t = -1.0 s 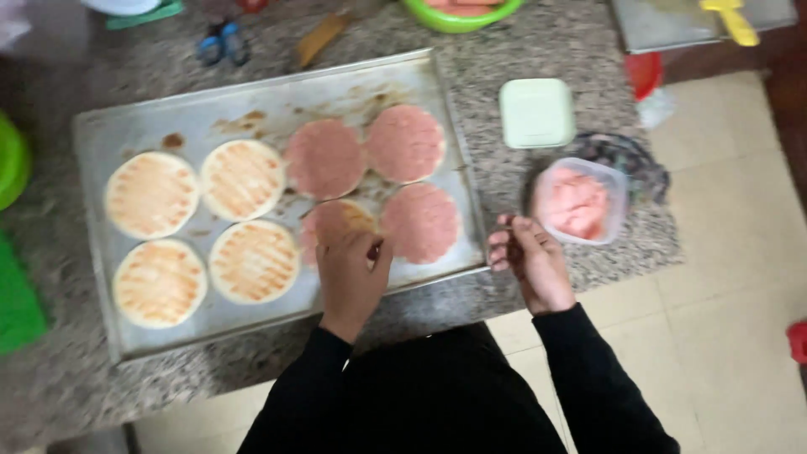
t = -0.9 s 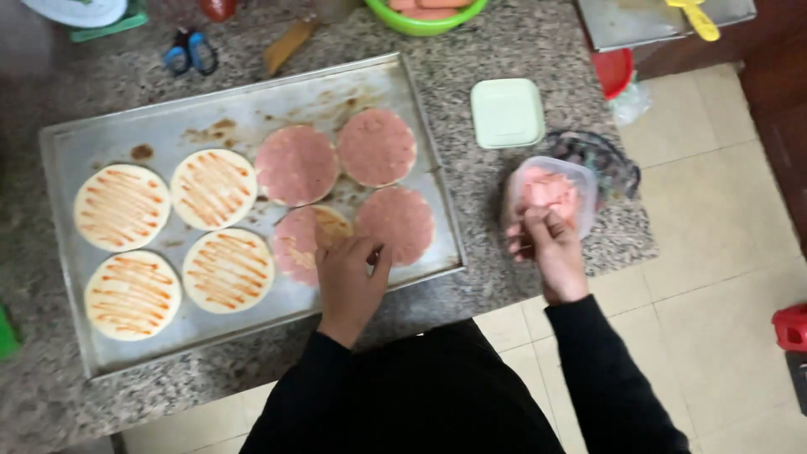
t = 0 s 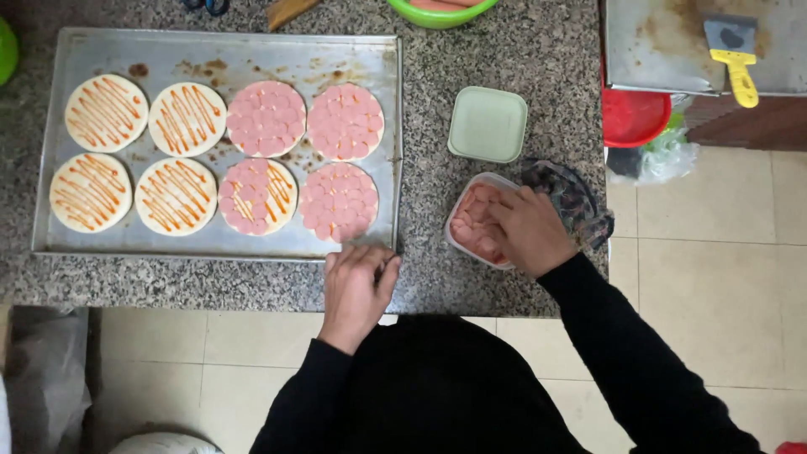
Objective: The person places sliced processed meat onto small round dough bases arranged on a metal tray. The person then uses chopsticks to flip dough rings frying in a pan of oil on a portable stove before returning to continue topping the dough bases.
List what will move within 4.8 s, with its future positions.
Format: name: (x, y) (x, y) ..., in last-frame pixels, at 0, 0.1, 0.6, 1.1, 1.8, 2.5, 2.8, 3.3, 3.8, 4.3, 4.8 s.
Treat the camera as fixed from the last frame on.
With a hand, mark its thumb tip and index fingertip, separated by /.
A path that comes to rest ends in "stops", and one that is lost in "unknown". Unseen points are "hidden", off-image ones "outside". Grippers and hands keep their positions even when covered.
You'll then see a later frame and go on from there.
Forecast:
handful of pink sausage slices: (489, 217) (491, 216) (438, 204) (290, 225) (282, 211) (278, 211) (260, 208) (257, 205) (271, 201) (266, 203) (256, 205)
left hand: (399, 263)/(395, 264) (400, 263)/(395, 263) (384, 243)/(384, 237) (273, 218)/(270, 217) (244, 210)/(241, 215) (224, 200)/(215, 200) (244, 208)/(239, 199) (228, 210)/(225, 204) (231, 187)/(230, 185) (225, 183)/(220, 183) (239, 203)/(236, 202)
right hand: (486, 228)/(491, 218) (488, 222)/(490, 215) (442, 201)/(429, 200) (298, 221)/(296, 215) (272, 204)/(278, 201) (276, 196)/(276, 206) (269, 194)/(272, 205) (262, 193)/(267, 200) (266, 195)/(274, 196) (266, 191)/(271, 201) (268, 193)/(273, 206)

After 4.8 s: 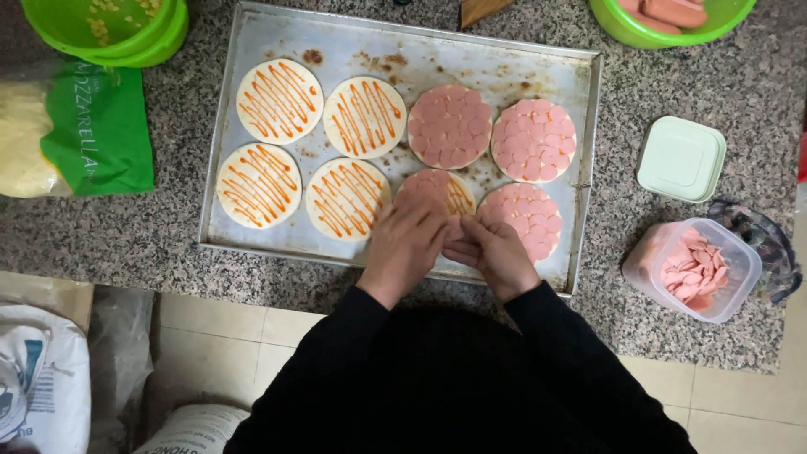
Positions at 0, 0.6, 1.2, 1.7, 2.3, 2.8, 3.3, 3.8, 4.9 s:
handful of pink sausage slices: (454, 228) (464, 229) (456, 226) (489, 227) (500, 219) (493, 214) (496, 217) (500, 216) hidden
left hand: (450, 228)/(444, 226) (415, 216)/(410, 214) (448, 221)/(445, 214) (452, 193)/(451, 185) (459, 182)/(447, 184) (470, 184)/(458, 185) (464, 192)/(462, 187) (465, 196)/(454, 202) (473, 208)/(458, 210)
right hand: (460, 215)/(460, 228) (469, 210)/(461, 233) (456, 229)/(451, 219) (491, 224)/(488, 224) (500, 216)/(496, 208) (499, 216)/(488, 217) (498, 217)/(486, 218) (500, 215)/(495, 216) (512, 214)/(501, 217)

